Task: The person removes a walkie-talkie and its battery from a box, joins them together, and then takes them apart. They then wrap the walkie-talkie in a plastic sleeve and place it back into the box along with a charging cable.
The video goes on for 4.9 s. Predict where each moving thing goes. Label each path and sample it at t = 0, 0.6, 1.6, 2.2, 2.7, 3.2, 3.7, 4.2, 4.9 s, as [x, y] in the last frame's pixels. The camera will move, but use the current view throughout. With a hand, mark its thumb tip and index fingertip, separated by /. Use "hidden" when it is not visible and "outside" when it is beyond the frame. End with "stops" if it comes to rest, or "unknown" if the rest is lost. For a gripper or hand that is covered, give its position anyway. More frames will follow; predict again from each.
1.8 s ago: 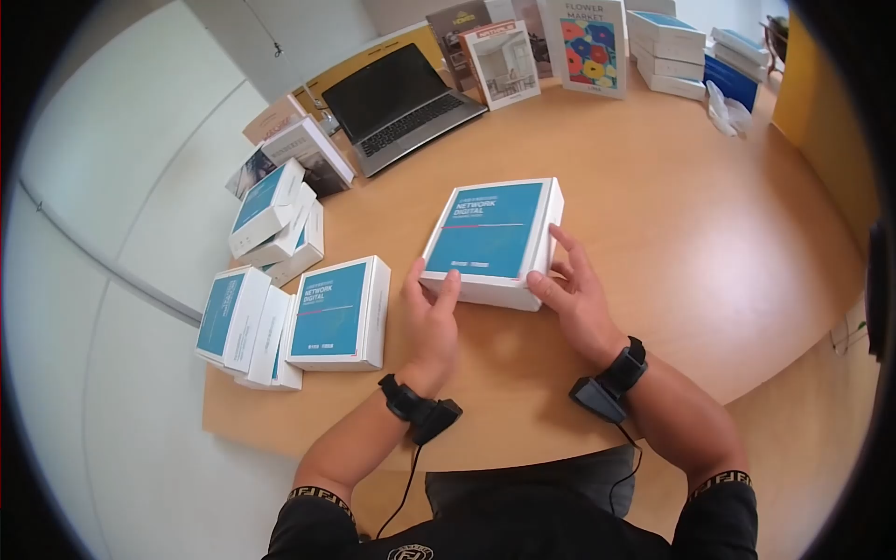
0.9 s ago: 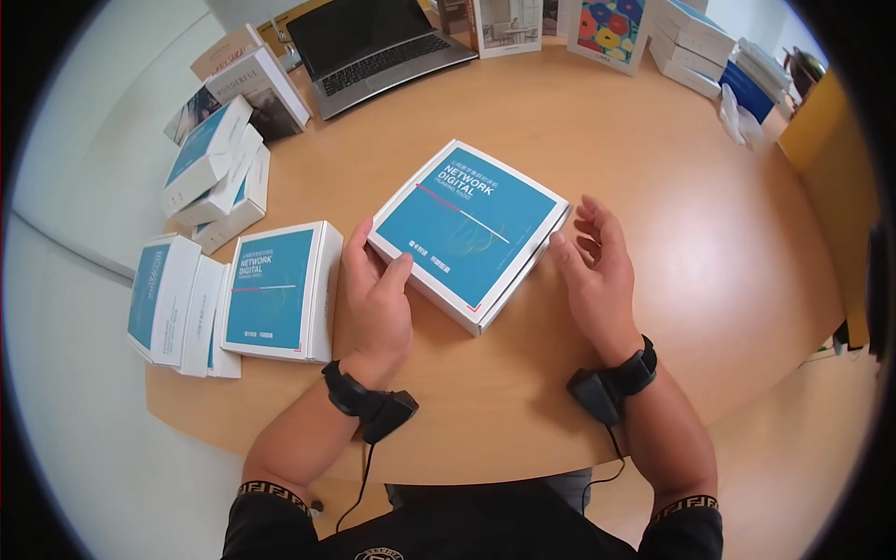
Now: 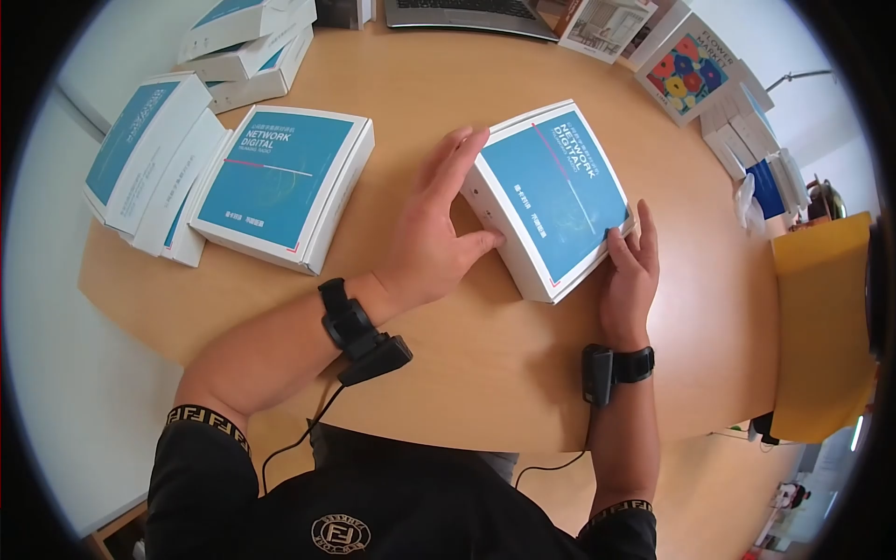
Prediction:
white and teal cardboard box: [549, 200] [542, 203] [549, 192] [554, 186] [543, 197] [540, 196] [519, 211] [501, 216] [494, 193]
black walkie-talkie: hidden hidden hidden [563, 229] [563, 229] [563, 229] [563, 229] [530, 246] [527, 238]
translucent white plastic sleeve: hidden hidden hidden [563, 227] [563, 227] [563, 227] [563, 227] [531, 244] [528, 233]
left hand: [494, 234]/[486, 133] [499, 227]/[470, 164] [449, 175]/[444, 146] [508, 239]/[497, 213] [513, 273]/[493, 256] [502, 269]/[482, 252] [478, 292]/[455, 272] [463, 297]/[437, 278] [461, 277]/[436, 259]
right hand: [618, 230]/[634, 204] [610, 229]/[627, 196] [600, 270]/[628, 230] [660, 155]/[677, 124] [615, 180]/[617, 161] [598, 197]/[598, 181] [580, 220]/[582, 201] [528, 250]/[554, 208] [525, 266]/[567, 189]

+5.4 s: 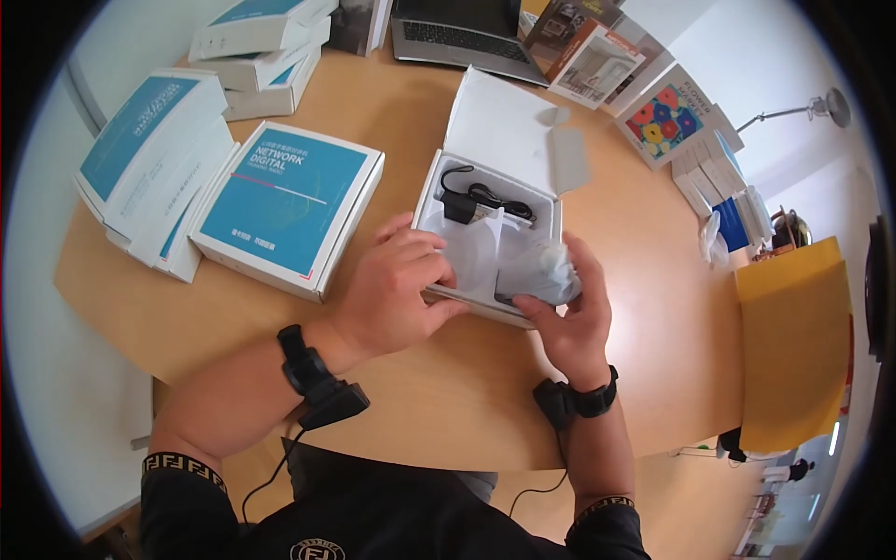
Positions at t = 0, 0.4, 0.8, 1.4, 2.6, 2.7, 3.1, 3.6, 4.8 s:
black walkie-talkie: [538, 279] [546, 314] [505, 326] [517, 314] [491, 388] [494, 382] [513, 338] [545, 330] [440, 276]
translucent white plastic sleeve: [538, 276] [545, 312] [508, 322] [524, 303] [492, 387] [494, 380] [506, 336] [545, 330] [439, 275]
left hand: [457, 307]/[440, 289] [509, 392]/[488, 278] [487, 371]/[468, 305] [487, 369]/[469, 307] [456, 381]/[465, 347] [448, 390]/[459, 347] [453, 372]/[481, 349] [440, 347]/[457, 331] [444, 280]/[458, 273]
right hand: [517, 299]/[562, 235] [547, 331]/[578, 258] [533, 318]/[555, 279] [536, 345]/[575, 256] [451, 375]/[486, 300] [451, 383]/[479, 303] [459, 373]/[485, 318] [484, 376]/[491, 324] [414, 337]/[461, 251]

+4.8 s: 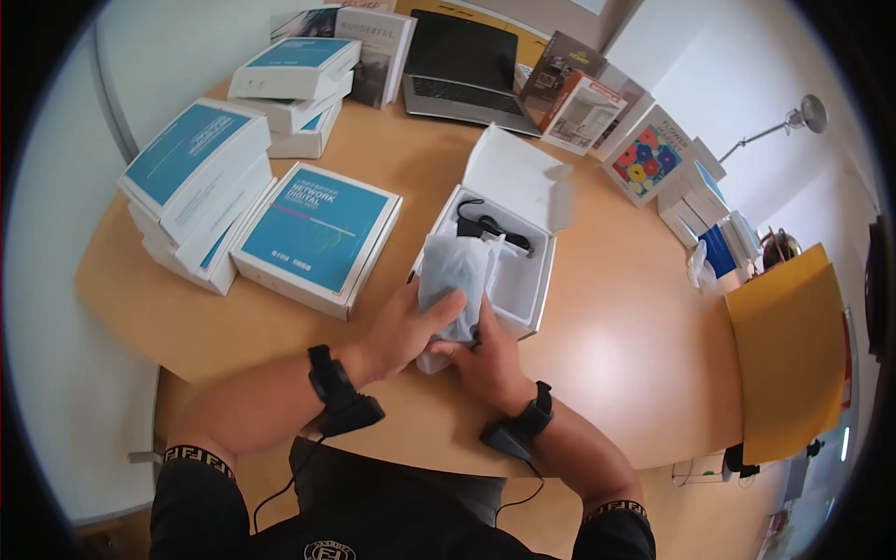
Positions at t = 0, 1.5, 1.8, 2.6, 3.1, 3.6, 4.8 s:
black walkie-talkie: [454, 291] [496, 339] [498, 338] [504, 331] [521, 330] [620, 314] [546, 334]
translucent white plastic sleeve: [452, 291] [475, 353] [467, 351] [459, 345] [460, 343] [483, 326] [587, 292]
black battery pack with belt clip: hidden hidden hidden hidden hidden [623, 317] [555, 330]
left hand: [456, 295]/[466, 294] [473, 386]/[493, 314] [478, 381]/[487, 327] [477, 374]/[477, 327] [482, 366]/[487, 318] [514, 336]/[504, 325] [552, 348]/[529, 303]
right hand: [429, 349]/[468, 277] [478, 355]/[502, 300] [469, 366]/[507, 298] [497, 352]/[515, 299] [546, 330]/[536, 303] [650, 308]/[637, 307] [557, 340]/[576, 286]

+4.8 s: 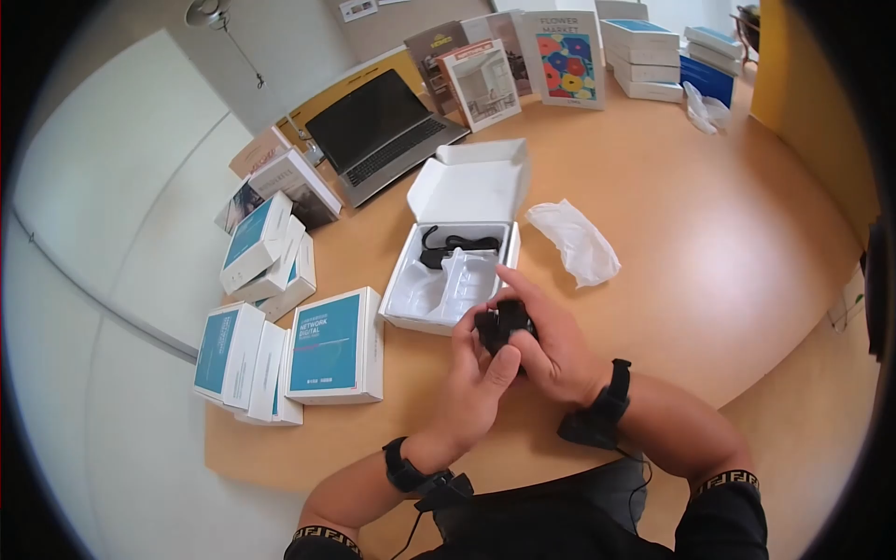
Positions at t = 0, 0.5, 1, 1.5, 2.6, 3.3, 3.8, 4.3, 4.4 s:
black walkie-talkie: [504, 330] [448, 367] [429, 378] [425, 384] [449, 382] [455, 379] [441, 373] [438, 355] [434, 353]
translucent white plastic sleeve: [575, 242] [575, 242] [571, 214] [595, 238] stops
black charger with cable: [451, 248] [451, 248] [451, 248] [451, 248] [453, 268] [466, 178] [578, 211] [582, 217] [582, 217]
black battery pack with belt clip: [511, 321] [455, 358] [437, 370] [435, 377] [453, 369] [459, 365] [446, 361] [444, 346] [439, 343]
left hand: [507, 344]/[489, 306] [427, 365]/[441, 330] [391, 362]/[432, 341] [399, 367]/[437, 351] [434, 372]/[466, 340] [450, 371]/[466, 340] [431, 355]/[452, 339] [412, 333]/[445, 323] [398, 327]/[439, 319]
right hand: [508, 333]/[506, 266] [492, 347]/[479, 298] [552, 247]/[564, 208] [506, 321]/[487, 307] [454, 287]/[444, 260] [450, 191]/[457, 180] [571, 209]/[582, 177] [504, 300]/[495, 266] [502, 312]/[487, 287]

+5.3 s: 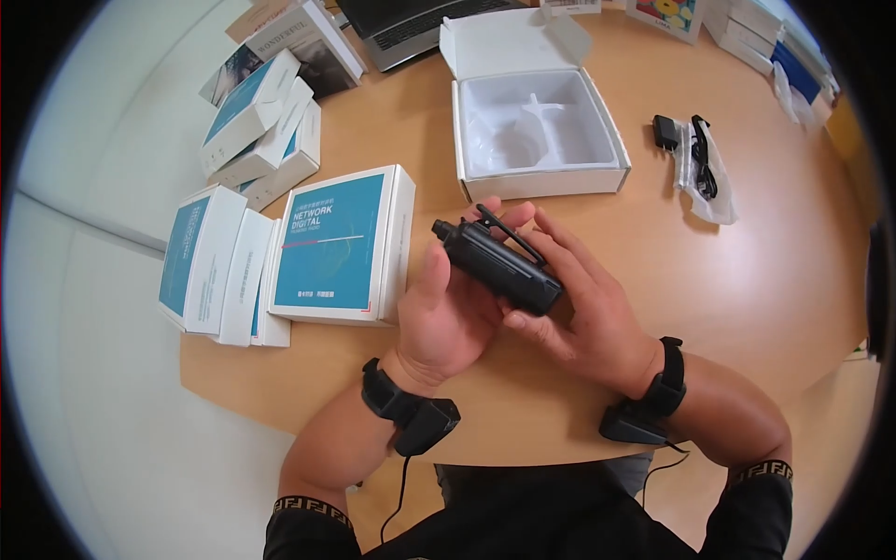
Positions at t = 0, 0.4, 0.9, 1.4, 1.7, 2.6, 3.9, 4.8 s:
black walkie-talkie: [500, 266] [481, 274] [470, 270] [482, 268] [486, 269] [460, 263] [472, 279] [451, 276]
black battery pack with belt clip: [508, 248] [482, 256] [466, 255] [476, 252] [482, 254] [457, 258] [478, 282] [521, 300]
left hand: [409, 227]/[501, 203] [432, 231]/[496, 229] [411, 224]/[484, 230] [421, 223]/[499, 239] [427, 228]/[494, 234] [387, 214]/[472, 230] [434, 238]/[473, 233] [369, 235]/[462, 234]
right hand: [510, 321]/[526, 228] [516, 320]/[512, 240] [511, 327]/[494, 300] [522, 301]/[489, 300] [527, 298]/[494, 301] [489, 301]/[466, 284] [483, 344]/[471, 286] [531, 274]/[486, 282]

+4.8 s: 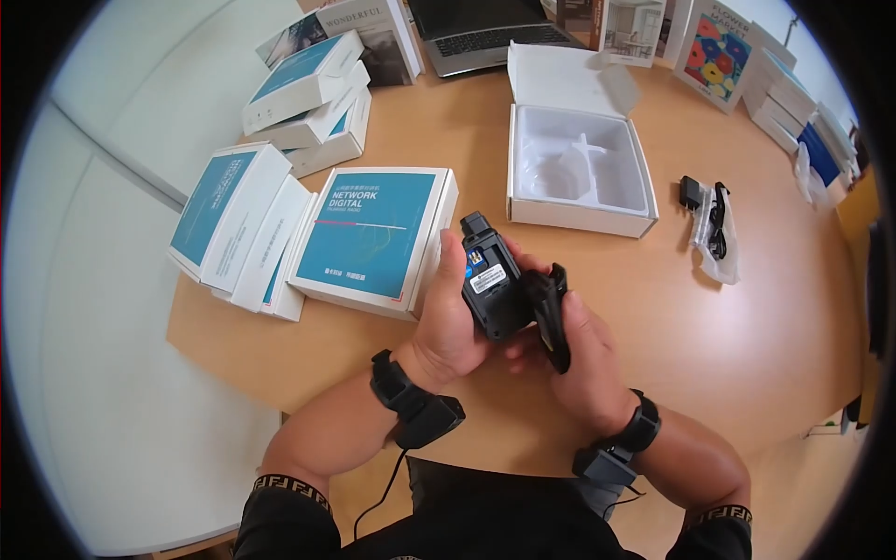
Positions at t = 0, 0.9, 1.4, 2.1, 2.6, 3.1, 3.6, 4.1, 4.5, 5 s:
black walkie-talkie: [493, 283] [487, 272] [498, 280] [505, 281] [511, 282] [513, 292] [500, 297] [507, 298] [517, 285] [509, 286]
black battery pack with belt clip: [550, 316] [572, 297] [549, 297] [523, 299] [525, 295] [519, 301] [501, 309] [508, 307] [519, 291] [510, 290]
left hand: [424, 228]/[509, 247] [405, 227]/[505, 233] [425, 233]/[517, 243] [428, 238]/[523, 246] [437, 242]/[532, 245] [448, 240]/[544, 255] [436, 229]/[534, 246] [436, 233]/[541, 243] [493, 259]/[531, 224] [535, 292]/[529, 238]
right hand: [566, 295]/[520, 295] [594, 271]/[544, 265] [553, 301]/[540, 271] [513, 325]/[532, 269] [517, 321]/[536, 265] [503, 336]/[532, 266] [518, 332]/[523, 273] [521, 334]/[532, 268] [535, 314]/[536, 273] [522, 330]/[529, 272]

